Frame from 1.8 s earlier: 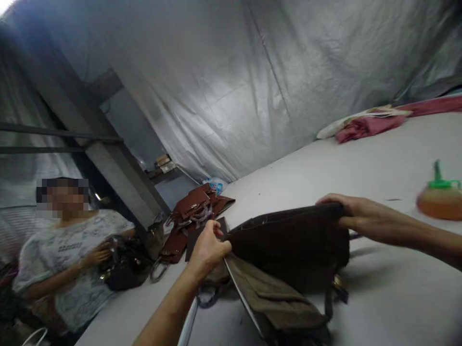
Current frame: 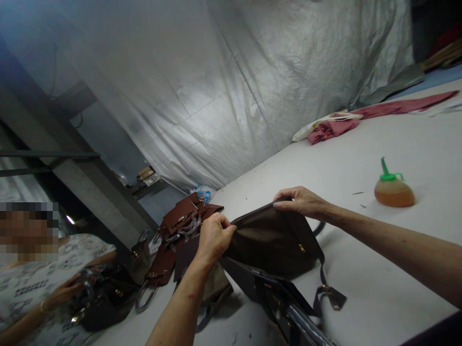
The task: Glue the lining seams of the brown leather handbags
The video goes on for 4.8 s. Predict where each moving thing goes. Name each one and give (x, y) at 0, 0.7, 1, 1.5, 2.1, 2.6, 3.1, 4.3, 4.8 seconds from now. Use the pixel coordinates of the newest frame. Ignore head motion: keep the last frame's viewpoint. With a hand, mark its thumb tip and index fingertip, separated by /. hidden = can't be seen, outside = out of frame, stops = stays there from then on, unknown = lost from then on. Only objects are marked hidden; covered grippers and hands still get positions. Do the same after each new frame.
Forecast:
dark brown leather handbag with gold hardware: (274, 264) (271, 266) (271, 272) (278, 280) (281, 279) (282, 275) (281, 276) hidden (278, 225)
left hand: (231, 226)/(230, 230) (230, 227)/(230, 231) (230, 228)/(230, 232) (226, 249)/(218, 234) (228, 236)/(226, 234) (226, 232)/(225, 234) (224, 241)/(217, 231) (202, 239)/(198, 231) (232, 259)/(232, 249)
right hand: (272, 206)/(275, 208) (252, 211)/(252, 214) (244, 211)/(249, 219) (245, 218)/(245, 222) (246, 218)/(247, 224) (245, 219)/(247, 225) (235, 222)/(234, 226) unknown

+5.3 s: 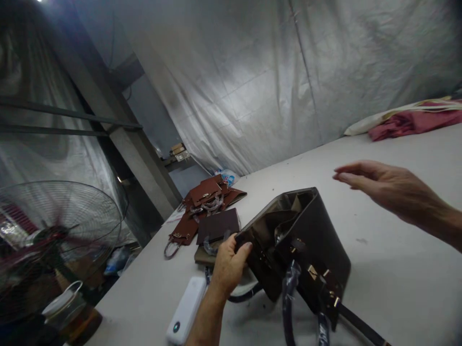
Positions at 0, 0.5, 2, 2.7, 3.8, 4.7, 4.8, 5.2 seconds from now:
dark brown leather handbag with gold hardware: (297, 250) (300, 253) (308, 255) (304, 248) (292, 247) (292, 249) (292, 250) (295, 251)
left hand: (250, 243)/(253, 244) (257, 237)/(257, 236) (272, 222)/(274, 219) (274, 218)/(280, 220) (280, 210)/(280, 209) (279, 210)/(284, 202) stops

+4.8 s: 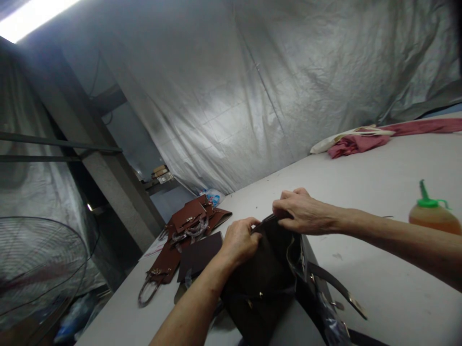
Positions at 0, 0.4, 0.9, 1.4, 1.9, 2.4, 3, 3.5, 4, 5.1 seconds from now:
dark brown leather handbag with gold hardware: (274, 279) (277, 280) (277, 281) (273, 278) (273, 277) (274, 277) (263, 286) (289, 273) (292, 278) (294, 279)
left hand: (259, 235)/(264, 226) (260, 236)/(265, 227) (261, 236)/(266, 227) (262, 238)/(267, 230) (260, 235)/(265, 228) (271, 223)/(269, 225) (256, 226)/(250, 230) (239, 238)/(233, 239) (247, 241)/(248, 224) (260, 235)/(262, 227)
right hand: (281, 220)/(279, 221) (285, 219)/(277, 222) (286, 216)/(283, 224) (284, 212)/(281, 218) (282, 213)/(279, 218) (282, 213)/(278, 218) (280, 201)/(270, 203) (312, 232)/(307, 233) unknown

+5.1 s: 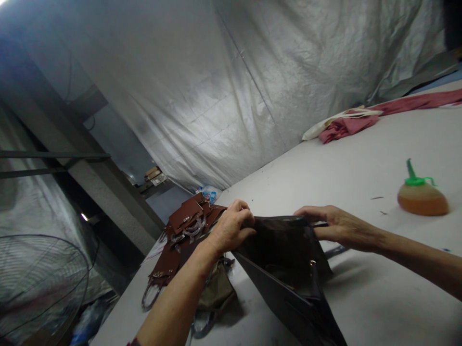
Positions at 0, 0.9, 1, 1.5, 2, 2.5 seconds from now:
dark brown leather handbag with gold hardware: (287, 273) (290, 275) (290, 274) (292, 283) (287, 281) (282, 279)
left hand: (252, 232)/(254, 223) (252, 229)/(251, 230) (251, 227)/(251, 227) (250, 226)/(250, 227) (245, 242)/(235, 220) (238, 242)/(231, 234)
right hand: (304, 234)/(291, 228) (303, 232)/(292, 228) (304, 230)/(290, 224) (276, 221)/(277, 224) (259, 222)/(258, 223) (262, 224)/(263, 227)

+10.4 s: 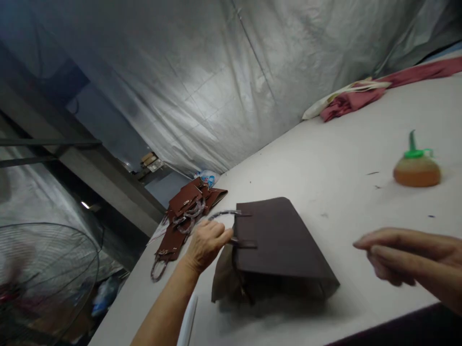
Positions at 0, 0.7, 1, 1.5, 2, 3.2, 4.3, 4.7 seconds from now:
dark brown leather handbag with olive lining: (274, 250) (295, 288) (294, 287) (288, 274) (269, 262) (275, 268) (281, 280) (277, 277)
left hand: (228, 234)/(230, 234) (249, 260)/(253, 265) (274, 253)/(261, 250) (236, 230)/(232, 232) (200, 195)/(177, 201) (257, 273)/(240, 257) unknown
right hand: (362, 245)/(353, 247) (318, 222)/(308, 219) (324, 220)/(312, 218) (271, 218)/(270, 214) (286, 197)/(294, 205) unknown

